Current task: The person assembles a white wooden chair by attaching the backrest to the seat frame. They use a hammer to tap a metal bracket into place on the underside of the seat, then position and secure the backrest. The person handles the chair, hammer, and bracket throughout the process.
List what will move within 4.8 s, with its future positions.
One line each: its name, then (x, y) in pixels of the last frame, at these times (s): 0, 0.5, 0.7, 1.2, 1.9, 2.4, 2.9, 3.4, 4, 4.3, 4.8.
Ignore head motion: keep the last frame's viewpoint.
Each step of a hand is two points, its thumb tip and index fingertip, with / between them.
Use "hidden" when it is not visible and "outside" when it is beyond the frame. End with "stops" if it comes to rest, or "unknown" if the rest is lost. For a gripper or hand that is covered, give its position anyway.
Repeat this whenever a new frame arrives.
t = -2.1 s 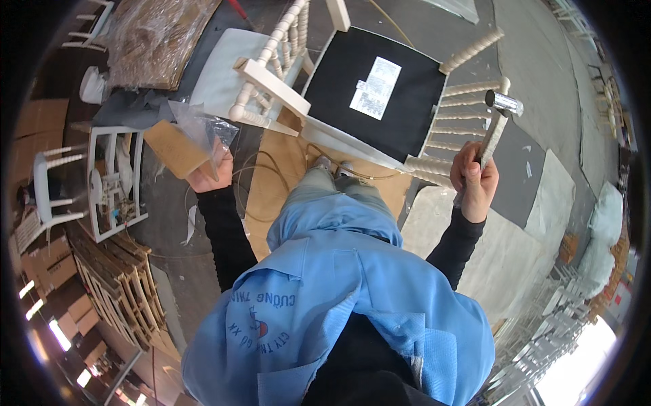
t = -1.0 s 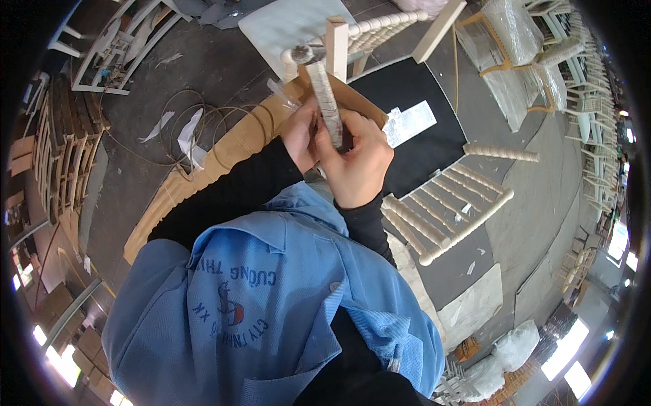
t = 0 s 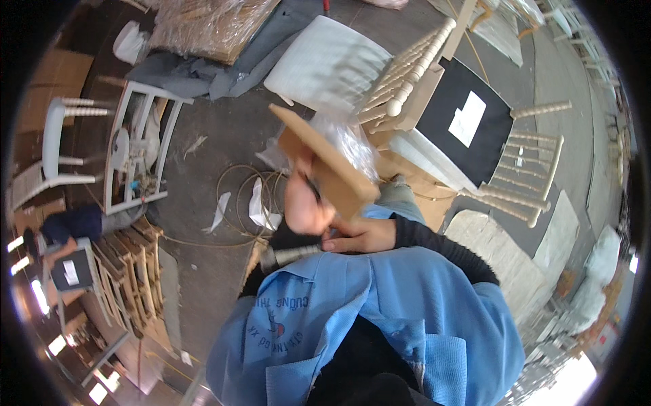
small metal hammer: (300, 252) (331, 262) (341, 265) (386, 275) (356, 317) (355, 333) (345, 373) (460, 405) (480, 361) (482, 361) (485, 358)
flat brown wooden block: (325, 160) (319, 188) (329, 210) (354, 225) (330, 274) (334, 294) (362, 316) (456, 379) (459, 378) (468, 377) (482, 382)
white spindle-back chair: (463, 122) (465, 120) (461, 121) (459, 129) (445, 166) (438, 184) (431, 221) (442, 281) (411, 335) (410, 346) (401, 319)
crumpled clear plastic bags: (344, 140) (339, 171) (350, 191) (373, 203) (350, 251) (353, 272) (381, 297) (461, 370) (444, 375) (453, 375) (467, 378)
left hand: (296, 149)/(315, 141) (294, 200)/(314, 182) (321, 210)/(331, 200) (367, 236)/(353, 221) (316, 287)/(330, 271) (317, 302)/(336, 287) (338, 324)/(360, 308) (443, 389)/(450, 371) (456, 382)/(454, 376) (467, 379)/(463, 375) (474, 377)/(470, 373)
right hand: (324, 246)/(317, 244) (410, 96)/(425, 77) (405, 94)/(414, 87) (424, 92)/(425, 97) (431, 197)/(441, 189) (469, 245)/(472, 234) (529, 313)/(501, 286) (530, 365)/(507, 351) outside/(435, 403) outside outside

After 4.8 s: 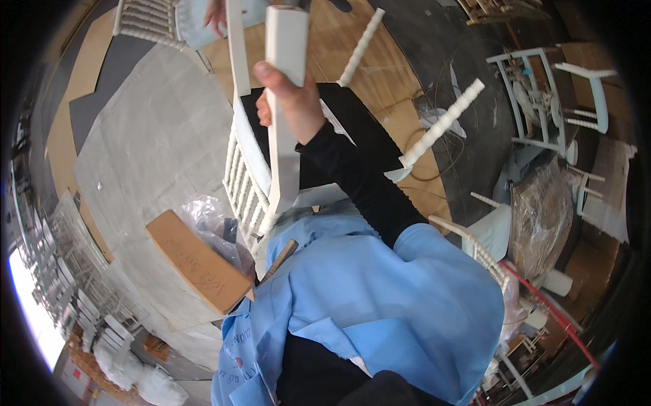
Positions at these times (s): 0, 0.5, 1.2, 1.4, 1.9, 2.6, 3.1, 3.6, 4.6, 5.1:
small metal hammer: (279, 261) (288, 251) (278, 252) (270, 252) (323, 264) (269, 270) (122, 233) (80, 162) (72, 45) hidden
flat brown wooden block: (199, 262) (211, 242) (217, 231) (207, 223) (284, 220) (202, 260) (99, 214) (64, 159) (72, 39) (75, 34)
white spindle-back chair: (310, 142) (295, 109) (334, 34) (340, 33) (248, 73) stops
white spindle-back chair: (203, 20) (203, 20) (203, 20) (203, 20) (203, 20) (203, 20) (203, 20) (126, 18) (146, 13) (141, 14)
crumpled clear plastic bags: (217, 228) (233, 207) (242, 199) (233, 195) (322, 199) (221, 223) (104, 196) (71, 143) (79, 30) (82, 26)
left hand: (218, 244)/(230, 234) (223, 238)/(231, 228) (220, 235)/(224, 223) (222, 223)/(227, 212) (297, 233)/(298, 219) (193, 259)/(209, 248) (91, 220)/(98, 208) (60, 165)/(65, 153) unknown
right hand: (257, 70)/(262, 82) (378, 45)/(343, 68) (485, 153)/(460, 125) (459, 157)/(448, 133) (395, 176)/(385, 175) (167, 125)/(177, 121) (130, 60)/(149, 55) (114, 15)/(136, 14) outside outside

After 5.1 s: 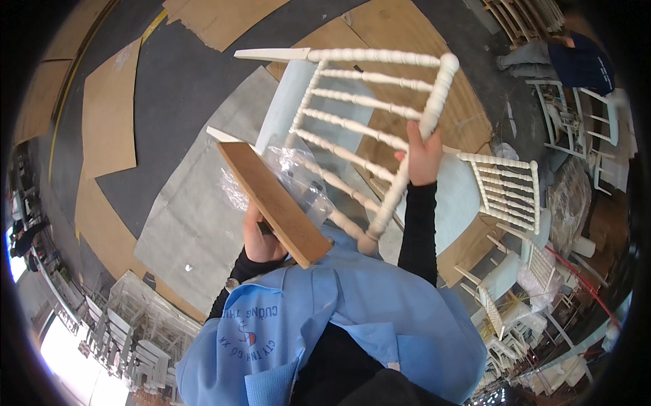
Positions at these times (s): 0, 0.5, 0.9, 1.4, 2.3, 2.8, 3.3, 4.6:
small metal hammer: (236, 285) (186, 251) (181, 221) (176, 199) hidden hidden hidden hidden
flat brown wooden block: (274, 204) (226, 177) (226, 169) (229, 154) (190, 145) (158, 119) (168, 27) (267, 50)
white spindle-back chair: (315, 117) (311, 112) (319, 124) (320, 127) (334, 87) (325, 5) (338, 24) (411, 123)
crumpled clear plastic bags: (290, 185) (237, 156) (238, 153) (244, 139) (210, 126) (179, 91) (197, 16) (295, 59)
left hand: (246, 194)/(274, 187) (207, 173)/(230, 165) (216, 167)/(233, 162) (219, 150)/(238, 148) (181, 139)/(199, 139) (149, 102)/(173, 102) (178, 7)/(198, 17) (283, 25)/(291, 49)
right hand: (410, 123)/(415, 124) (412, 92)/(448, 86) (426, 87)/(466, 64) (363, 59)/(389, 44) (304, 49)/(320, 34) (395, 51)/(440, 47) (278, 93)/(307, 104) (365, 169)/(382, 181)

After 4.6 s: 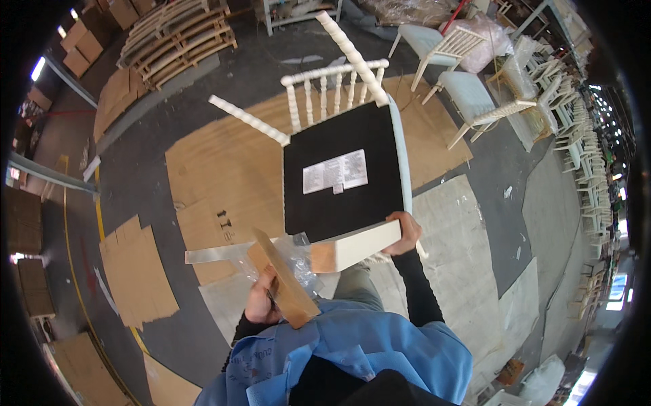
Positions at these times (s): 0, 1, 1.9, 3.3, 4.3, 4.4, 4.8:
small metal hammer: hidden hidden (417, 212) (382, 136) (376, 156) (369, 161) (379, 154)
flat brown wooden block: (284, 279) (370, 206) (354, 111) (355, 117) stops
crumpled clear plastic bags: (295, 262) (366, 198) (382, 197) (365, 152) (367, 136) stops
small clear bag of dark plates: hidden hidden hidden (341, 142) (334, 156) stops
small dark metal nameplate: hidden hidden hidden hidden (352, 169) (358, 169) (372, 163)
left hand: (266, 264)/(283, 261) (352, 190)/(358, 197) (372, 188)/(377, 193) (357, 139)/(358, 142) (340, 163)/(350, 167) (344, 161)/(355, 165) (339, 167)/(351, 164)
right hand: (380, 230)/(391, 220) (416, 199)/(408, 201) (364, 116)/(350, 112) (377, 136)/(372, 142) (369, 164)/(367, 163) (362, 168)/(362, 168) (370, 162)/(373, 164)

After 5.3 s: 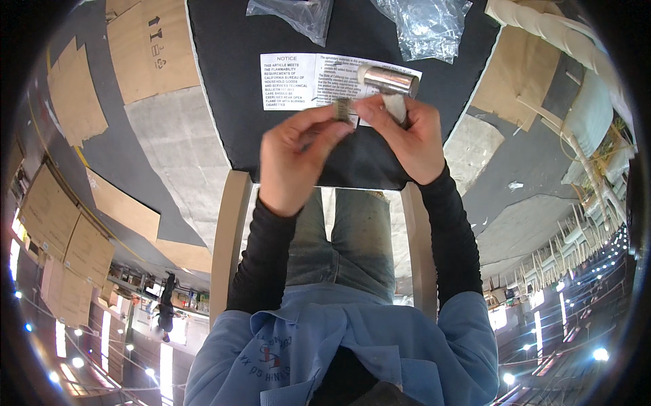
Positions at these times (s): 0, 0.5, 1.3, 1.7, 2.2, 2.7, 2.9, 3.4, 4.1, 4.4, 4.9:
small metal hammer: (395, 104) (354, 56) (357, 70) (356, 64) (441, 35) (438, 14) (428, 57) outside outside outside outside
crumpled clear plastic bags: (427, 24) (427, 24) (427, 24) (427, 24) (427, 24) (410, 4) (411, 54) (416, 59) stops
small dark metal nameplate: (344, 110) (281, 82) (302, 85) (310, 86) (372, 36) outside outside outside outside outside outside
left hand: (342, 131)/(336, 105) (263, 86)/(273, 88) (310, 105)/(299, 84) (315, 106)/(306, 87) (359, 51)/(359, 22) outside outside outside outside outside outside
right hand: (362, 111)/(362, 103) (335, 59)/(344, 49) (316, 82)/(320, 79) (315, 76)/(321, 71) (399, 24)/(395, 36) (417, 15)/(439, 11) (416, 48)/(434, 19) outside outside outside (447, 8)/outside

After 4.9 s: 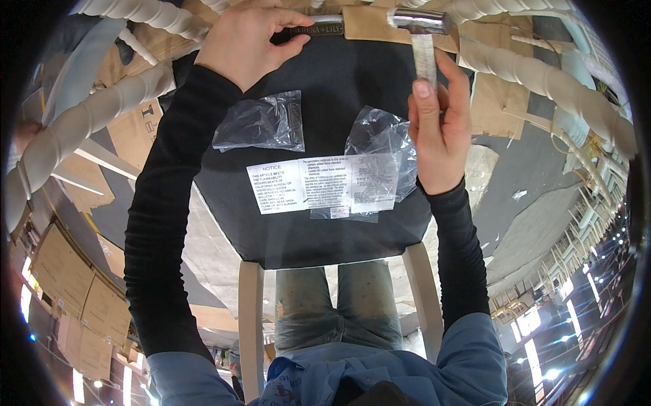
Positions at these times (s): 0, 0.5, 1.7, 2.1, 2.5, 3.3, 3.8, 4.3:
small metal hammer: (424, 59) (383, 63) (367, 62) (380, 56) (409, 30) (383, 64) (371, 55) (366, 56)
flat brown wooden block: (399, 26) (399, 26) (399, 26) (399, 26) (395, 38) (371, 172) stops
right hand: (416, 86)/(433, 56) (387, 92)/(394, 65) (373, 91)/(379, 63) (377, 83)/(392, 55) (399, 33)/(411, 16) (385, 101)/(393, 62) (383, 90)/(378, 49) (377, 95)/(376, 54)

